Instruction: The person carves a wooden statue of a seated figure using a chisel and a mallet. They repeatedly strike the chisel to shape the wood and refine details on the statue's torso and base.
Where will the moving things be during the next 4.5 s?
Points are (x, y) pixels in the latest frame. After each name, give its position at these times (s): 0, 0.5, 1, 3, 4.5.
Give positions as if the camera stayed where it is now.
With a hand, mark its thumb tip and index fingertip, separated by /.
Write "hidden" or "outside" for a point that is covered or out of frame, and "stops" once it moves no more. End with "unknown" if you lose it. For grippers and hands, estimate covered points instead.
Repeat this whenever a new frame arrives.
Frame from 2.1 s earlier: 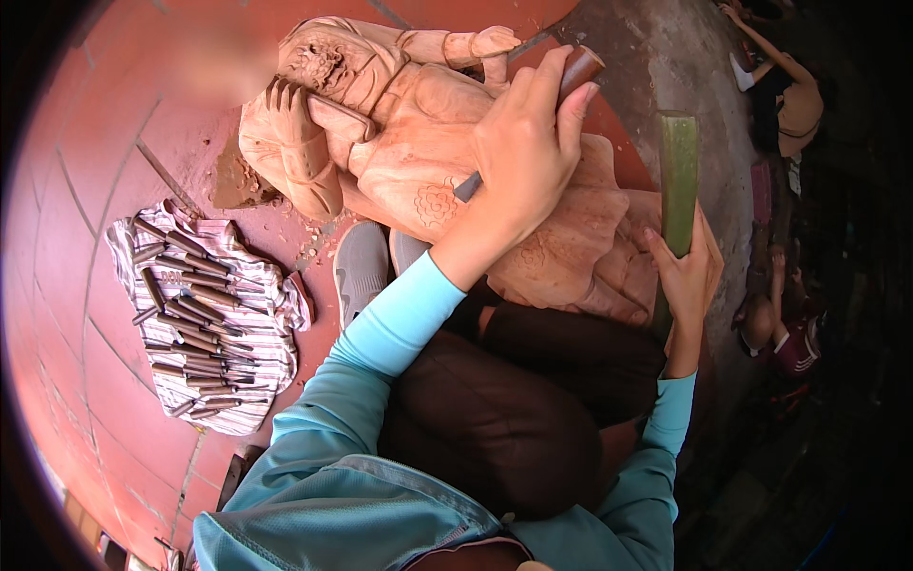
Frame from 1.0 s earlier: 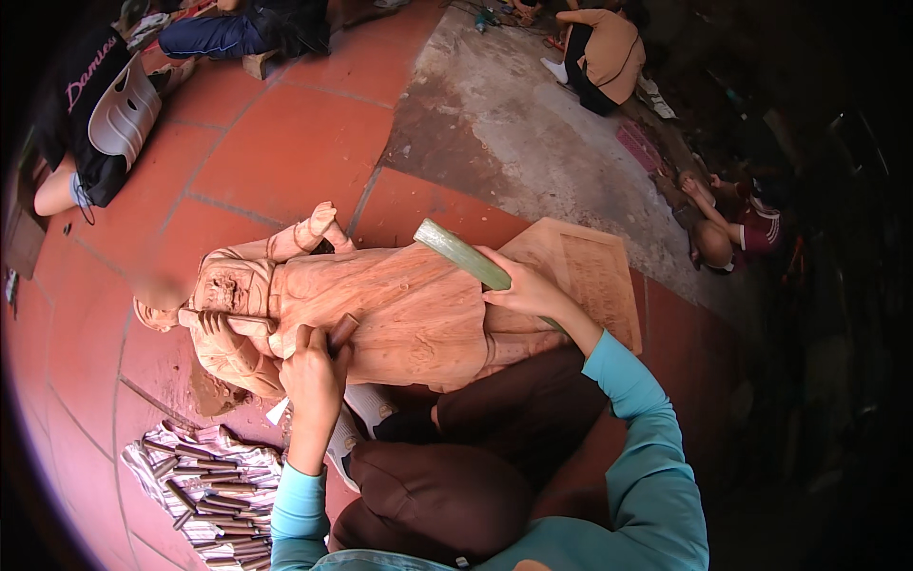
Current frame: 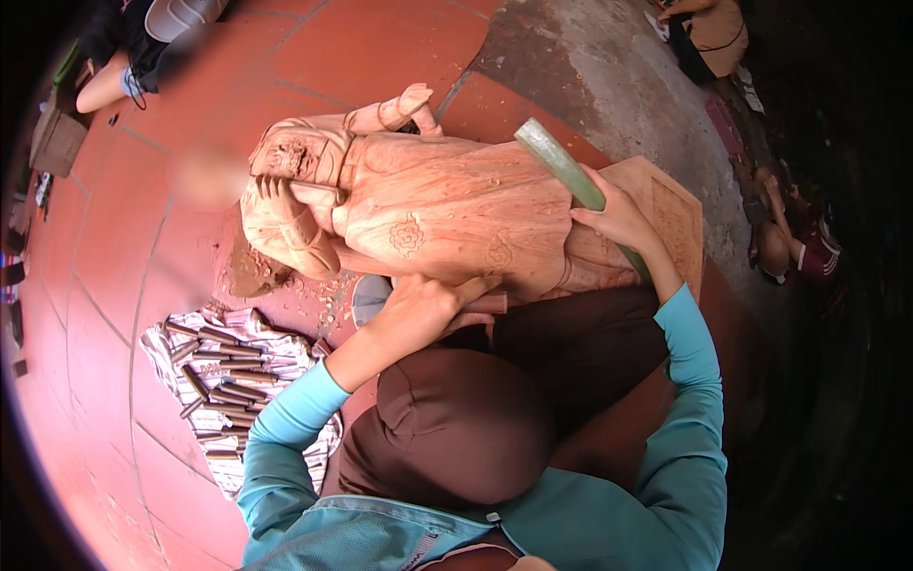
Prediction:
wood-handled flat chisel: (425, 305) (483, 210) (510, 226) (497, 263) (505, 246)
green club mallet: (582, 190) (585, 182) (587, 184) (596, 237) (615, 220)
left hand: (487, 315)/(489, 270) (564, 216)/(544, 194) (584, 224)/(557, 200) (540, 249)/(522, 265) (544, 249)/(534, 241)
right hand: (571, 212)/(574, 163) (579, 217)/(578, 173) (582, 210)/(577, 162) (581, 173)/(607, 184) (581, 167)/(596, 175)

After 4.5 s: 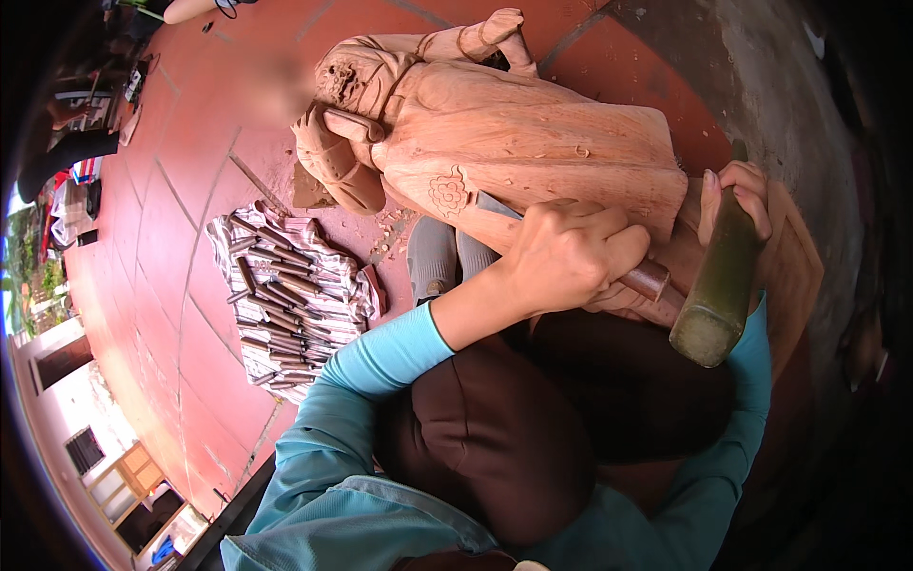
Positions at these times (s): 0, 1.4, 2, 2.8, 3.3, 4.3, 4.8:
wood-handled flat chisel: (573, 243) (547, 133) (579, 237) (536, 261) (449, 253) hidden hidden
green club mallet: (725, 264) (765, 234) (762, 236) (740, 243) (700, 215) (681, 180) (677, 228)
left hand: (624, 264)/(611, 252) (598, 105)/(572, 97) (639, 274)/(628, 238) (574, 300)/(560, 292) (498, 249)/(519, 195) (380, 281)/(377, 268) (429, 335)/(421, 332)
right hand: (708, 173)/(723, 193) (721, 155)/(727, 174) (720, 157)/(726, 173) (707, 167)/(723, 171) (697, 164)/(718, 170) (693, 155)/(702, 148) (674, 201)/(690, 184)

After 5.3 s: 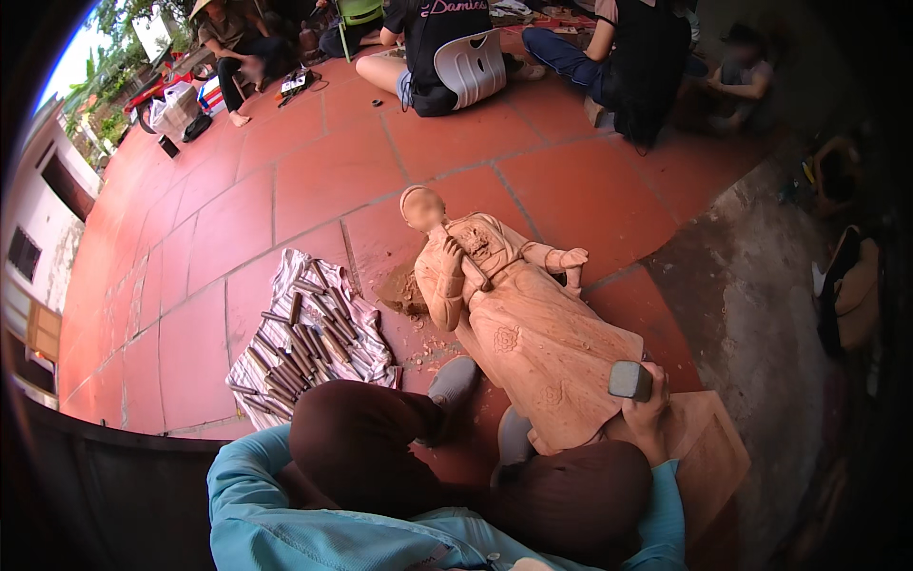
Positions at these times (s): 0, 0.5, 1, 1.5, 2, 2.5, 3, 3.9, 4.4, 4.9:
wood-handled flat chisel: hidden (421, 344) (549, 417) (543, 402) (540, 397) (545, 395) (539, 398) (526, 408) (518, 408) (509, 409)
green club mallet: (635, 381) (634, 364) (649, 385) (634, 431) (636, 424) (640, 422) (643, 423) (634, 426) stops
left hand: (365, 416)/(358, 407) (453, 360)/(457, 336) (572, 457)/(567, 444) (580, 435)/(562, 430) (582, 424)/(556, 423) (589, 416)/(564, 420) (581, 432)/(549, 431) (558, 453)/(539, 441) (547, 449)/(518, 444) (533, 451)/(503, 446)
right hand: (631, 376)/(641, 366) (632, 371)/(647, 351) (632, 379)/(652, 361) (652, 375)/(651, 379) (654, 371)/(652, 380) (651, 361)/(652, 373) (650, 363)/(653, 370) (632, 375)/(638, 381) stops

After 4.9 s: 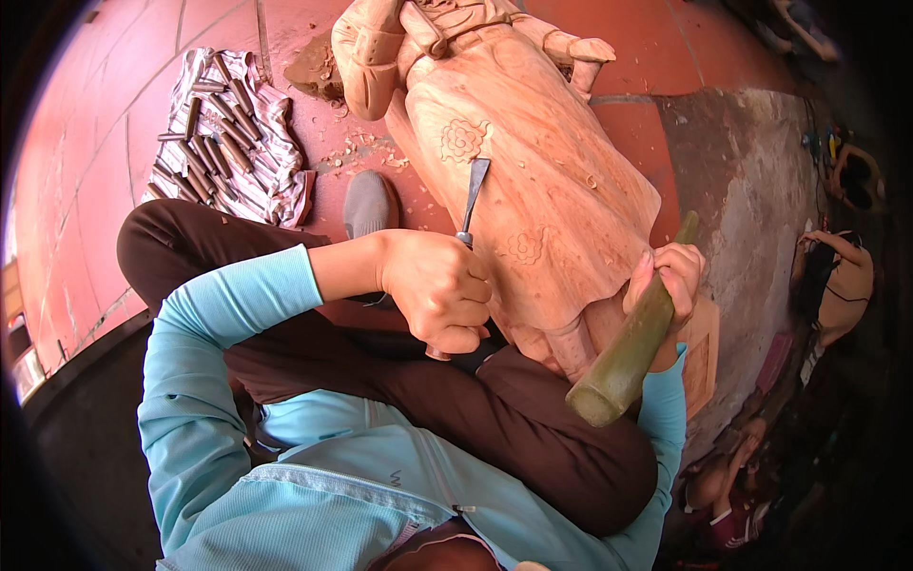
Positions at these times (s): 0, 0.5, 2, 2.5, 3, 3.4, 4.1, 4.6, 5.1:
wood-handled flat chisel: (458, 257) (466, 262) (461, 256) (443, 245) (416, 287) (401, 150) (404, 154) (411, 156) (437, 224)
green club mallet: (635, 333) (634, 330) (628, 329) (620, 319) (610, 279) (610, 274) stops
left hand: (488, 332)/(443, 320) (494, 336)/(451, 324) (485, 340)/(448, 319) (466, 335)/(444, 308) (464, 318)/(457, 277) (337, 100)/(350, 133) (335, 118)/(362, 149) (345, 138)/(369, 159) (412, 256)/(407, 260)
right hand: (644, 251)/(662, 270) (641, 251)/(658, 270) (634, 253)/(651, 270) (633, 246)/(650, 262) (629, 238)/(641, 238) stops

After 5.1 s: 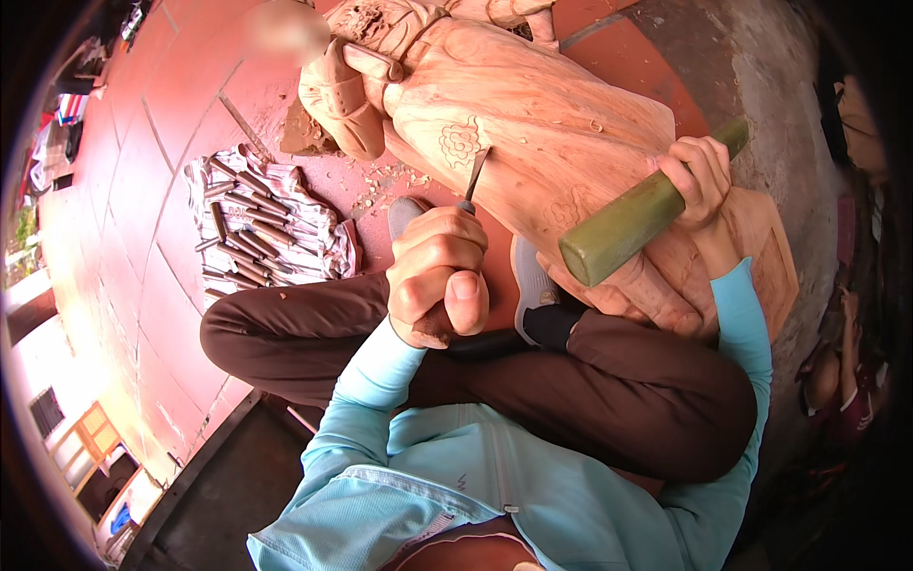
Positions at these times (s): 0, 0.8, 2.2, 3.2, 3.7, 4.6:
wood-handled flat chisel: (458, 236) (413, 202) (519, 251) (505, 250) (493, 274) (535, 232)
green club mallet: (645, 208) (644, 209) (674, 304) (687, 308) (677, 298) (687, 294)
left hand: (445, 274)/(447, 277) (349, 206)/(388, 228) (576, 303)/(542, 303) (555, 315)/(544, 301) (554, 317)/(529, 321) (595, 261)/(576, 266)
right hand: (652, 162)/(660, 154) (651, 162)/(662, 154) (696, 217)/(678, 262) (685, 241)/(665, 305) (680, 225)/(659, 286) (697, 192)/(702, 232)

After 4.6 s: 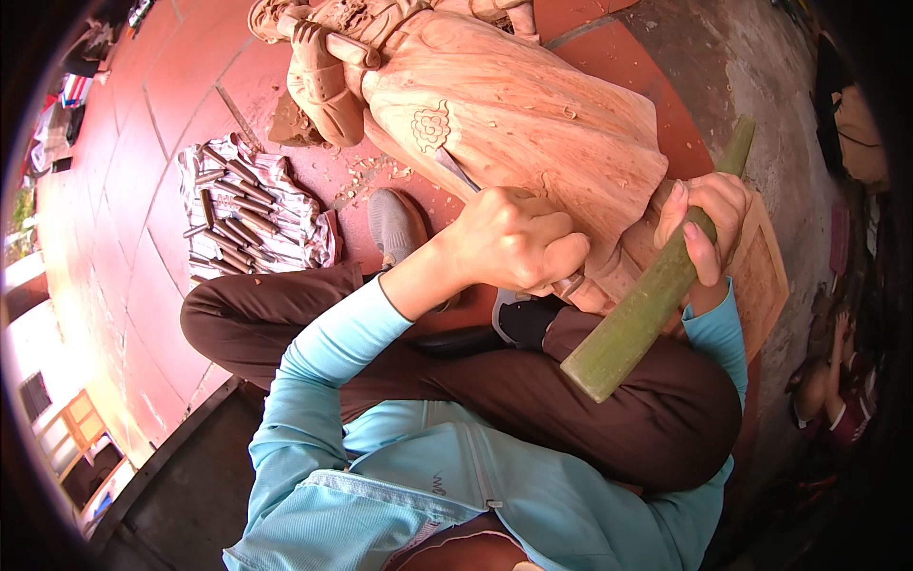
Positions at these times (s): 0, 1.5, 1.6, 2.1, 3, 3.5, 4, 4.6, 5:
wood-handled flat chisel: (502, 216) (531, 194) (533, 187) (524, 148) (526, 165) (529, 163) (467, 213) (497, 242) (519, 212)
green club mallet: (663, 283) (658, 279) (658, 277) (666, 279) (670, 271) (677, 272) (660, 271) (635, 251) (686, 267)
left hand: (565, 248)/(543, 251) (593, 205)/(591, 203) (593, 195)/(591, 195) (602, 137)/(577, 144) (595, 165)/(586, 168) (595, 164)/(580, 163) (531, 210)/(528, 199) (568, 250)/(529, 259) (607, 236)/(567, 247)
right hand: (675, 179)/(676, 215) (656, 179)/(683, 200) (656, 180)/(683, 201) (661, 182)/(686, 198) (659, 178)/(685, 190) (670, 178)/(691, 190) (654, 181)/(681, 193) (646, 178)/(660, 188) (666, 173)/(694, 187)

